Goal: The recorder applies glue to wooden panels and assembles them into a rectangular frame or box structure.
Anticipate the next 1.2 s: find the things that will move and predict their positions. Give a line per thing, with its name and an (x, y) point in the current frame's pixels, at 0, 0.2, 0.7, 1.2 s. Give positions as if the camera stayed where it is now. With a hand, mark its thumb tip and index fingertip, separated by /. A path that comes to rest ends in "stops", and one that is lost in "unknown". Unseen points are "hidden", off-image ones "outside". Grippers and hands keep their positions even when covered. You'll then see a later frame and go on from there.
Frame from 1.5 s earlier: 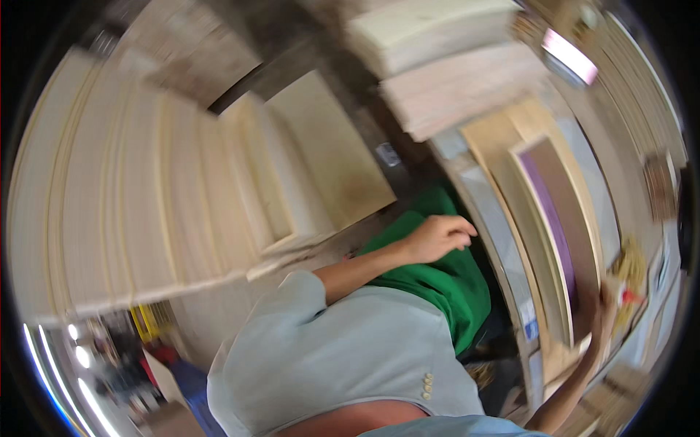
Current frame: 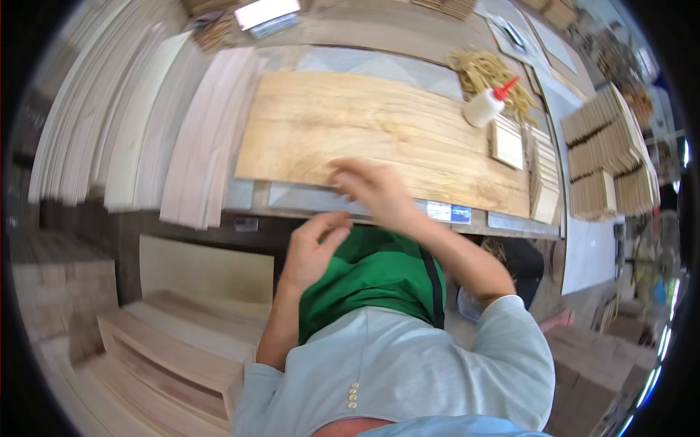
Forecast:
left hand: (340, 231)/(342, 217) (329, 182)/(331, 168) (329, 166)/(329, 154) (328, 166)/(328, 154)
right hand: (337, 188)/(328, 177) (449, 175)/(444, 168) (449, 180)/(451, 174) (448, 177)/(450, 173)

